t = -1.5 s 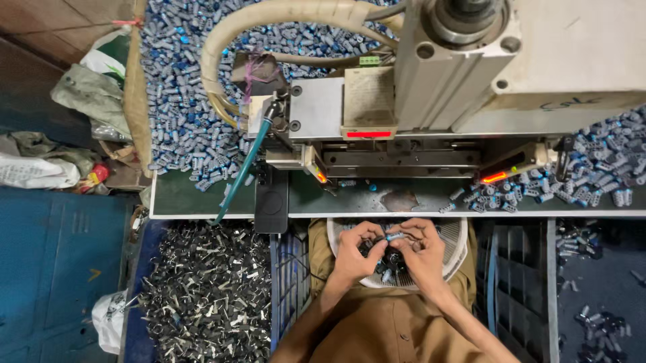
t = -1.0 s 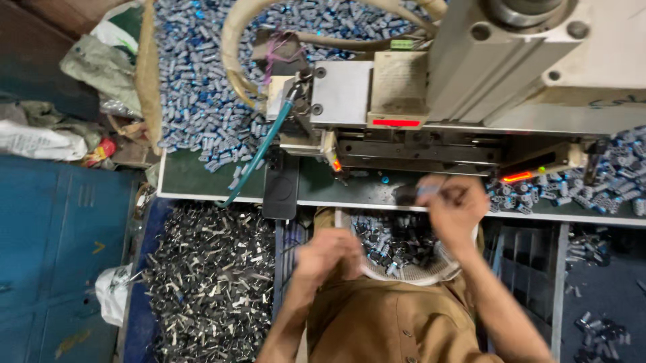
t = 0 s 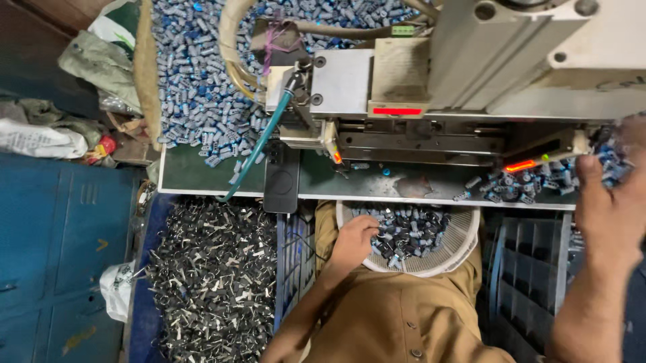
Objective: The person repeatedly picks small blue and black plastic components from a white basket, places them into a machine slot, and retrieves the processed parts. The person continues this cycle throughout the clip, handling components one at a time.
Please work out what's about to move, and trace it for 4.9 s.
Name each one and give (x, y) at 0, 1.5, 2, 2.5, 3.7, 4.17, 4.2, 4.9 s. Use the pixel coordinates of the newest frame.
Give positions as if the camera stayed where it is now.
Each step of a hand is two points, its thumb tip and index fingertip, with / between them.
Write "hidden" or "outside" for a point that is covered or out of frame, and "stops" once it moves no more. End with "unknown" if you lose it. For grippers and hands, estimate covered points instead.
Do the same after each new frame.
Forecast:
small blue-grey plastic component: hidden hidden hidden hidden (402, 223) (423, 202) (427, 195) hidden
black clip with metal tab: hidden hidden hidden hidden (376, 232) (263, 271) (263, 271) hidden
left hand: (373, 233)/(375, 230) (392, 237)/(396, 231) (370, 219)/(380, 233) (365, 219)/(370, 231) (394, 230)/(389, 224) (326, 246)/(338, 248) (310, 245)/(330, 252) (366, 226)/(362, 221)
right hand: (584, 161)/(616, 146) (432, 210)/(444, 207) (432, 126)/(428, 119) (589, 168)/(619, 154) (405, 225)/(413, 213) (422, 204)/(438, 197) (426, 198)/(443, 191) (487, 174)/(493, 162)

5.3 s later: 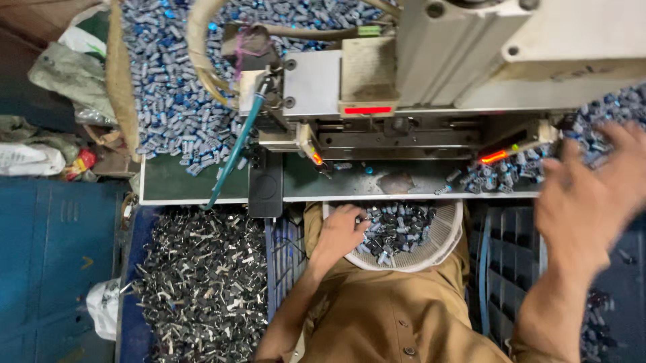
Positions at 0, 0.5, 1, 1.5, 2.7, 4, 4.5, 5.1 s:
left hand: (368, 226)/(364, 219) (415, 212)/(415, 201) (415, 212)/(416, 203) (389, 219)/(388, 212) (372, 224)/(378, 239) (377, 227)/(377, 224) (370, 227)/(372, 219) (320, 247)/(349, 245)
right hand: (544, 173)/(559, 155) (503, 191)/(507, 196) (425, 215)/(430, 205) (407, 221)/(411, 215) (409, 129)/(398, 119) (385, 227)/(385, 206) (386, 222)/(393, 211) (415, 128)/(421, 121)

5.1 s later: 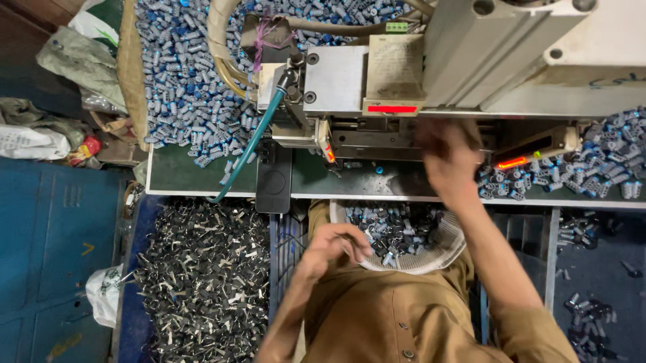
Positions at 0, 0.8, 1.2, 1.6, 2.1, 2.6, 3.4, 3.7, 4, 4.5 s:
left hand: (334, 247)/(362, 245) (372, 226)/(369, 224) (405, 238)/(398, 228) (399, 233)/(397, 227) (410, 229)/(407, 222) (401, 239)/(407, 231) (374, 230)/(374, 233) (362, 223)/(361, 223) (365, 222)/(364, 222) (377, 232)/(376, 230)
right hand: (436, 129)/(442, 123) (578, 179)/(588, 163) (586, 191)/(593, 183) (419, 240)/(422, 226) (422, 227)/(424, 219) (414, 227)/(423, 218) (429, 139)/(422, 139) (556, 162)/(599, 149) (563, 169)/(577, 149) (440, 225)/(441, 199)

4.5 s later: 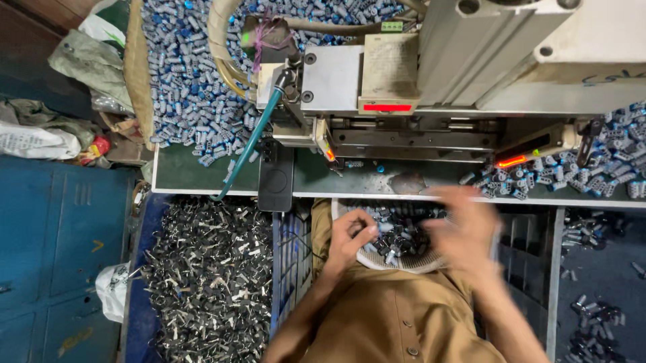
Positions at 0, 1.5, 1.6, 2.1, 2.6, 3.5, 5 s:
left hand: (375, 230)/(374, 227) (374, 225)/(374, 222) (387, 234)/(383, 223) (375, 246)/(384, 228) (378, 243)/(384, 236) (395, 237)/(392, 226) (377, 218)/(378, 225)
right hand: (438, 222)/(439, 196) (440, 138)/(443, 132) (430, 118)/(431, 117) (423, 117)/(419, 111) (593, 138)/(622, 133) (415, 221)/(408, 208) (448, 174)/(443, 154)

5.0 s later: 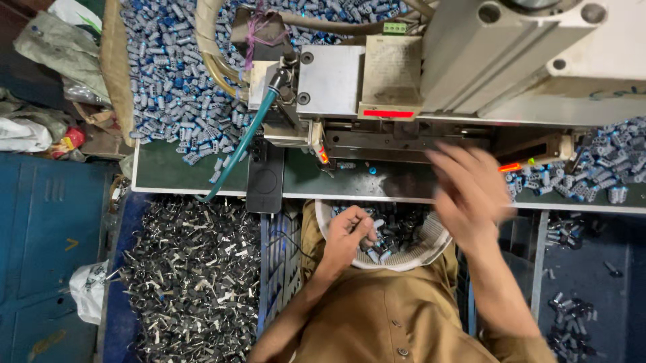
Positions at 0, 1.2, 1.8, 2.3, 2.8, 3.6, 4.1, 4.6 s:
small blue-grey plastic component: hidden (386, 216) (402, 201) hidden hidden hidden hidden hidden
black clip with metal tab: (352, 227) (364, 221) hidden hidden hidden hidden hidden hidden
left hand: (369, 217)/(369, 223) (375, 226)/(365, 213) (361, 224)/(364, 218) (277, 225)/(310, 236) (358, 239)/(352, 234) (391, 203)/(385, 196) (380, 212)/(383, 196) (370, 231)/(378, 224)
right hand: (444, 177)/(440, 156) (389, 217)/(388, 209) (403, 204)/(415, 198) (417, 128)/(416, 123) (495, 179)/(506, 154) (537, 202)/(530, 205) (419, 224)/(420, 223) (387, 220)/(381, 206)

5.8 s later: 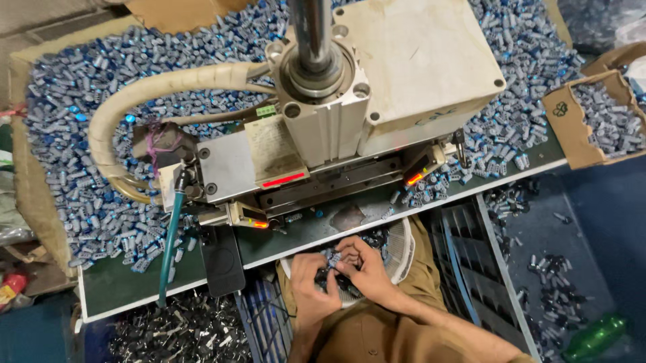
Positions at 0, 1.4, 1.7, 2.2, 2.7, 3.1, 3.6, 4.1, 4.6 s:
left hand: (330, 273)/(324, 266) (331, 267)/(334, 272) (329, 268)/(332, 271) (329, 270)/(331, 271) (331, 276)/(325, 271) (317, 290)/(317, 283) (245, 315)/(300, 309) (303, 310)/(317, 303) (344, 276)/(340, 273)
right hand: (339, 267)/(339, 254) (360, 210)/(347, 193) (454, 149)/(463, 137) (467, 178)/(468, 182) (343, 271)/(339, 265) (339, 272)/(340, 258) (335, 185)/(326, 181) (384, 219)/(387, 192) (438, 183)/(442, 170)

